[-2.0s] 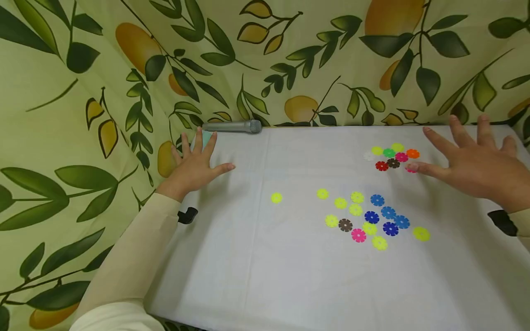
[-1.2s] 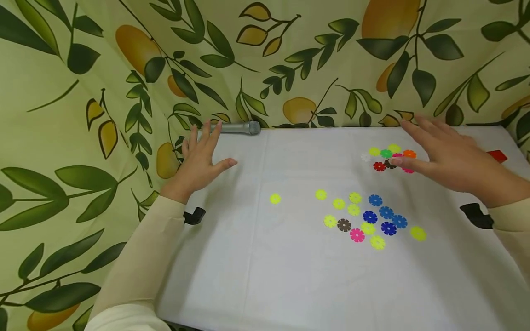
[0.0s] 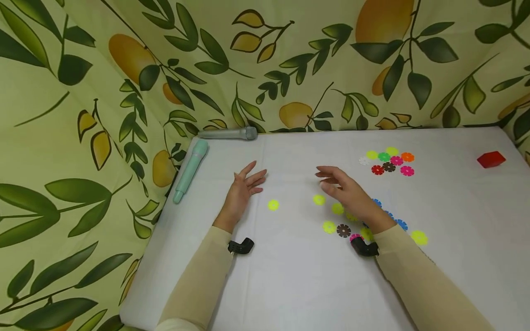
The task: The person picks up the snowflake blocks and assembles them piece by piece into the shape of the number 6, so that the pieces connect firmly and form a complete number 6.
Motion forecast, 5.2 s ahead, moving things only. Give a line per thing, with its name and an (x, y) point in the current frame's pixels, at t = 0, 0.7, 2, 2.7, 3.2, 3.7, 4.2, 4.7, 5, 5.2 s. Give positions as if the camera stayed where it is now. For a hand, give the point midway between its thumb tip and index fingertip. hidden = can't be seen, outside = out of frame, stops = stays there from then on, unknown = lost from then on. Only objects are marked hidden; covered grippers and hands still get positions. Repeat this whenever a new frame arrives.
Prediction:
yellow snowflake block: (273, 205) (275, 204) (280, 188) (309, 195) (313, 199) (314, 202) (314, 201) (309, 195) (302, 188) (301, 188)
yellow snowflake block: (319, 200) (320, 199) (329, 194) (325, 195) (323, 199) (322, 202) (322, 200) (319, 192) (307, 182) (305, 181)
left hand: (251, 165) (278, 198) (282, 190) (311, 200) (315, 204) (316, 206) (319, 206) (312, 200) (304, 192) (303, 189)
right hand: (323, 175) (321, 201) (337, 195) (334, 197) (332, 201) (331, 202) (331, 202) (337, 195) (337, 197) (337, 199)

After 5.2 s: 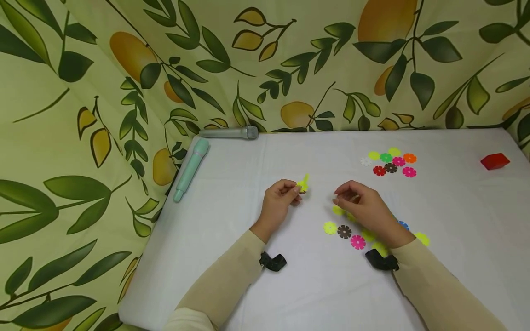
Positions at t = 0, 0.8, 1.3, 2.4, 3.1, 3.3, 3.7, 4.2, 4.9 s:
yellow snowflake block: (301, 188) (308, 192) (314, 202) (314, 211) (308, 197) (310, 195) (328, 203) (328, 208) (326, 208)
yellow snowflake block: (306, 181) (312, 186) (320, 197) (321, 207) (305, 189) (307, 188) (321, 202) stops
yellow snowflake block: (338, 210) (339, 203) (336, 195) (328, 206) (303, 181) (304, 180) (314, 199) (314, 200) (312, 196)
yellow snowflake block: (330, 228) (330, 228) (330, 228) (330, 228) (330, 228) (330, 228) (330, 228) (331, 225) (335, 198)
left hand: (303, 189) (308, 195) (314, 202) (316, 207) (309, 191) (309, 192) (315, 198) stops
right hand: (338, 200) (343, 210) (345, 197) (337, 207) (336, 204) (332, 218) (333, 230) (337, 226) (342, 204)

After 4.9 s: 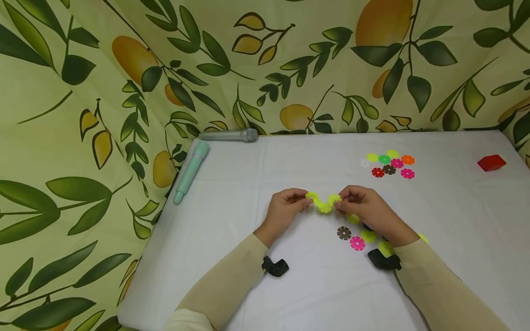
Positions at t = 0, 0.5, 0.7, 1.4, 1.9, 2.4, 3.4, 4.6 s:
yellow snowflake block: (325, 209) (316, 207) (311, 204) (311, 209) (311, 212) (319, 206) (317, 204) (304, 215)
yellow snowflake block: (335, 200) (331, 197) (330, 197) (324, 201) (323, 202) (307, 190) (298, 188) (314, 199)
yellow snowflake block: (362, 204) (362, 204) (362, 204) (362, 204) (362, 204) (362, 204) (362, 204) (335, 198)
left hand: (315, 199) (314, 199) (315, 198) (317, 204) (317, 205) (307, 194) (307, 186) (320, 202)
right hand: (341, 205) (339, 199) (340, 199) (334, 204) (331, 205) (349, 188) (363, 205) (344, 202)

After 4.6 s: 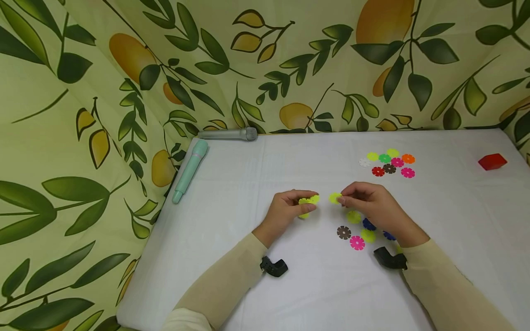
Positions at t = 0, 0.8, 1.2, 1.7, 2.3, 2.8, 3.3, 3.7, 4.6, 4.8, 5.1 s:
yellow snowflake block: (304, 214) (305, 218) (304, 220) (303, 221) (328, 213) (324, 197) (326, 189) (330, 192) (331, 206) (323, 219) (303, 231)
yellow snowflake block: hidden hidden hidden hidden (321, 211) hidden hidden hidden (326, 206) (316, 215) (300, 223)
yellow snowflake block: (304, 202) (306, 205) (306, 207) (306, 208) (313, 206) (314, 196) (318, 191) (320, 193) (321, 205) (308, 210) (300, 215)
yellow snowflake block: (314, 199) (317, 204) (317, 206) (317, 207) (310, 198) (305, 193) (309, 193) (311, 194) (313, 203) (304, 203) (303, 208)
yellow snowflake block: (335, 198) (329, 205) (327, 206) (325, 208) (307, 190) (297, 187) (300, 188) (305, 190) (307, 192) (305, 193) (310, 201)
yellow snowflake block: (354, 217) (354, 217) (354, 217) (354, 217) (354, 217) (354, 217) (353, 217) (352, 213) (339, 203) stops
left hand: (320, 202) (323, 207) (324, 210) (323, 210) (314, 197) (309, 193) (308, 189) (311, 191) (307, 192) (306, 193) (312, 199)
right hand: (344, 201) (337, 209) (335, 209) (332, 207) (345, 193) (358, 207) (357, 218) (358, 213) (348, 204) (348, 204) (344, 206)

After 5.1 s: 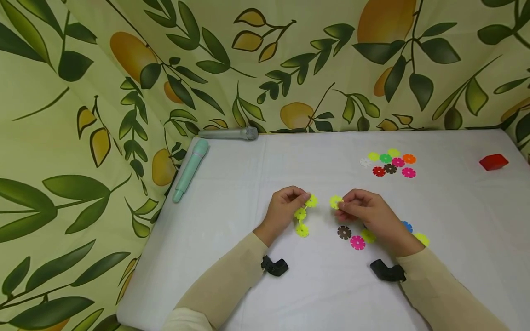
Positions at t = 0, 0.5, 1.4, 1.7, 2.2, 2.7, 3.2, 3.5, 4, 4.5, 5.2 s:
yellow snowflake block: (303, 231) (311, 238) (314, 242) (311, 241) (311, 239) (333, 237) (325, 212) (328, 198) (330, 192) stops
yellow snowflake block: (301, 222) (310, 229) (312, 233) (310, 232) (309, 230) (326, 230) (318, 209) (322, 198) stops
yellow snowflake block: (301, 214) (308, 220) (310, 224) (309, 222) (309, 221) (319, 223) (309, 205) (317, 198) stops
yellow snowflake block: (304, 208) (312, 212) (315, 216) (314, 216) (314, 215) (318, 214) (305, 199) (308, 197) stops
yellow snowflake block: (311, 200) (318, 207) (320, 210) (320, 210) (319, 209) (319, 206) (301, 191) (299, 190) (302, 191) stops
yellow snowflake block: (336, 202) (333, 205) (331, 209) (331, 210) (329, 209) (325, 199) (304, 183) (298, 182) (299, 184) stops
left hand: (313, 199) (318, 205) (320, 209) (321, 210) (320, 208) (320, 207) (302, 188) (302, 185) (305, 185) stops
right hand: (344, 206) (341, 209) (343, 211) (341, 211) (339, 211) (345, 202) (371, 186) (371, 190) (374, 207) (371, 234) (374, 234)

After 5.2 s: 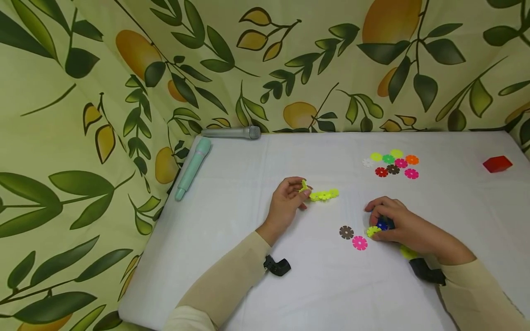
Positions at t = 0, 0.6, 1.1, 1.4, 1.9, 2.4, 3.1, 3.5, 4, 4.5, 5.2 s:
yellow snowflake block: (334, 193) (333, 204) (320, 239) (318, 245) (317, 248) (318, 248) (340, 182) (337, 182) (341, 182) (346, 185) (355, 185)
yellow snowflake block: (328, 195) (328, 204) (315, 232) (313, 237) (312, 239) (313, 239) (334, 186) (332, 184) (336, 184) (341, 190) (349, 188)
yellow snowflake block: (323, 196) (322, 204) (310, 224) (309, 227) (308, 229) (309, 230) (325, 191) (328, 187) (332, 187) (334, 193) (344, 191)
yellow snowflake block: (315, 197) (313, 201) (308, 217) (309, 219) (309, 222) (310, 222) (317, 192) (320, 189) (324, 191) (328, 196) (329, 196)
yellow snowflake block: (306, 191) (305, 193) (310, 207) (312, 210) (313, 215) (313, 215) (309, 192) (313, 190) (317, 191) (320, 196) (323, 197)
yellow snowflake block: (304, 185) (308, 186) (316, 195) (320, 201) (319, 206) (318, 205) (302, 187) (305, 187) (308, 190) (311, 194) (318, 195)
yellow snowflake block: (373, 232) (363, 214) (339, 204) (332, 200) (331, 203) (328, 201) (295, 182) (298, 183) (301, 184) (303, 186) (312, 189)
brown snowflake block: (346, 232) (346, 232) (346, 232) (346, 232) (346, 232) (346, 232) (346, 232) (346, 232) (345, 230) (344, 219) (336, 198)
left hand: (311, 187) (313, 189) (319, 198) (322, 203) (325, 209) (325, 207) (306, 187) (307, 187) (307, 185) (307, 189) (314, 193)
right hand: (377, 234) (370, 214) (348, 205) (342, 201) (339, 202) (336, 201) (369, 187) (351, 216) (349, 234) (352, 225) (347, 204)

